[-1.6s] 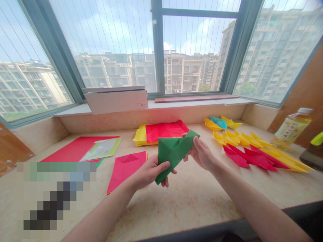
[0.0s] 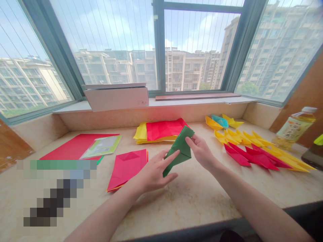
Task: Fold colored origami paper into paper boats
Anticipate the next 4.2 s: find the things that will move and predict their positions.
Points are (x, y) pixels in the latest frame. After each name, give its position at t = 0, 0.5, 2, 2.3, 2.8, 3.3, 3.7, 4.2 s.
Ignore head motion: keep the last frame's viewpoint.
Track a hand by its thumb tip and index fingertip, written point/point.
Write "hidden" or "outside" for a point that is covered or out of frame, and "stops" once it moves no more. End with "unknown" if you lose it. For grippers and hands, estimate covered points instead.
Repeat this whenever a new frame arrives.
green folded origami paper: (180, 149) (179, 156) (176, 181) (176, 182) (177, 182) (174, 186) (173, 187) (172, 191)
left hand: (175, 173)/(180, 151) (176, 163)/(176, 156) (180, 167)/(178, 177) (180, 167)/(177, 178) (180, 166)/(176, 180) (177, 161)/(176, 172) (177, 163)/(172, 176) (178, 164)/(167, 177)
right hand: (185, 137)/(181, 135) (185, 141)/(179, 138) (178, 150)/(175, 150) (178, 150)/(173, 150) (179, 149)/(174, 151) (176, 155)/(168, 154) (178, 155)/(169, 156) (176, 157)/(169, 158)

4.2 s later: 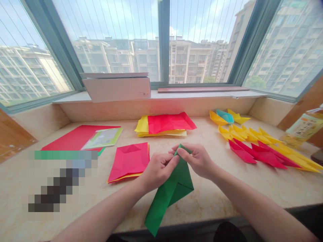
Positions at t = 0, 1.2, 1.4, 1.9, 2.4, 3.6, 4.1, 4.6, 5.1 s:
green folded origami paper: (173, 186) (172, 187) (170, 188) (180, 159) (188, 147) (182, 133) (178, 129) (174, 133) (174, 135)
left hand: (180, 159)/(168, 171) (178, 153)/(178, 161) (178, 153)/(176, 160) (178, 157)/(178, 165) (178, 154)/(180, 160) (165, 145)/(168, 136) (166, 146)/(166, 135) (168, 147)/(168, 144) (167, 147)/(166, 146)
right hand: (178, 151)/(171, 152) (176, 148)/(174, 153) (177, 146)/(174, 146) (186, 134)/(184, 133) (200, 124)/(197, 126) (202, 124)/(198, 121) (198, 128)/(199, 119) (191, 131)/(188, 128) (191, 130)/(192, 120)

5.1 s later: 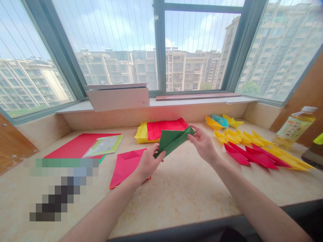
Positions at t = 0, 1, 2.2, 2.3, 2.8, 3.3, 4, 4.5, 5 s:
green folded origami paper: (173, 141) (170, 140) (170, 136) (171, 137) (171, 144) (172, 145) (171, 135) stops
left hand: (166, 152)/(165, 151) (157, 148)/(158, 149) (148, 138)/(152, 144) (152, 141)/(153, 144) (156, 147)/(158, 152) (156, 146)/(159, 139) (146, 139)/(153, 136) (151, 141)/(151, 142) (152, 140)/(154, 141)
right hand: (188, 135)/(189, 126) (190, 133)/(188, 137) (186, 142)/(186, 147) (186, 142)/(186, 147) (186, 147)/(185, 150) (187, 144)/(187, 141) (189, 137)/(186, 137) (199, 127)/(188, 134) (191, 134)/(187, 135)

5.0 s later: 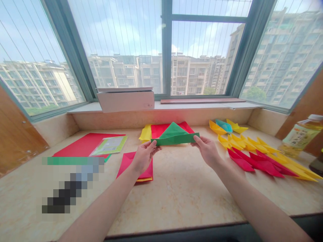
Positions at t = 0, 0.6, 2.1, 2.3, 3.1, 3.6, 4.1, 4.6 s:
green folded origami paper: (174, 135) (176, 133) (176, 141) (176, 140) (178, 135) (181, 146) (183, 150) (184, 150)
left hand: (157, 142)/(159, 142) (157, 142)/(158, 142) (169, 157)/(171, 157) (169, 154)/(169, 157) (160, 143)/(161, 144) (161, 145)/(161, 140) (169, 155)/(170, 154) (170, 154)/(168, 157)
right hand: (195, 137)/(191, 138) (196, 137)/(195, 138) (197, 136)/(196, 139) (196, 137)/(196, 139) (196, 136)/(196, 137) (197, 136)/(195, 131) (195, 137)/(191, 135) (196, 136)/(188, 138)

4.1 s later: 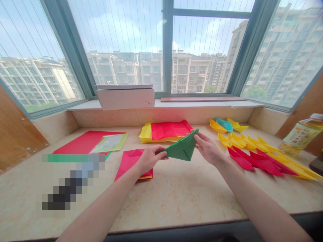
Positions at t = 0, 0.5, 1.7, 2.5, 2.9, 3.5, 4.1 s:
green folded origami paper: (183, 148) (183, 148) (182, 150) (174, 149) (175, 142) (175, 143) (180, 151)
left hand: (169, 153)/(170, 152) (170, 152)/(167, 155) (167, 150)/(165, 153) (152, 141)/(155, 155) (160, 142)/(157, 157) (162, 146)/(161, 153) (170, 153)/(170, 159)
right hand: (195, 136)/(190, 133) (196, 134)/(188, 136) (194, 136)/(193, 145) (194, 139)/(191, 152) (195, 137)/(193, 142) (197, 137)/(194, 145) (194, 137)/(190, 143)

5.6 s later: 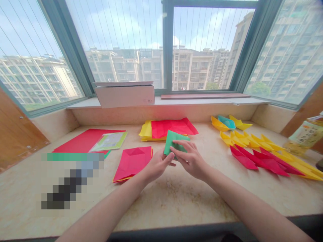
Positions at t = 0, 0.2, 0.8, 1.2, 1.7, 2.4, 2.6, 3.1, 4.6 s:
green folded origami paper: (175, 142) (173, 142) (173, 143) (171, 145) (171, 146) (176, 150) (175, 149) (179, 152) (171, 139)
left hand: (174, 154)/(179, 151) (172, 149)/(177, 148) (173, 154)/(174, 146) (174, 151)/(176, 154) (176, 154)/(174, 158) (180, 159)/(175, 167) (177, 157)/(169, 167) (176, 156)/(166, 167) (167, 145)/(174, 159)
right hand: (178, 156)/(169, 151) (175, 160)/(167, 150) (184, 145)/(179, 139) (178, 153)/(176, 141) (181, 149)/(178, 150) (188, 143)/(188, 157) (189, 142)/(194, 156) (192, 136)/(194, 151) (185, 146)/(180, 162)

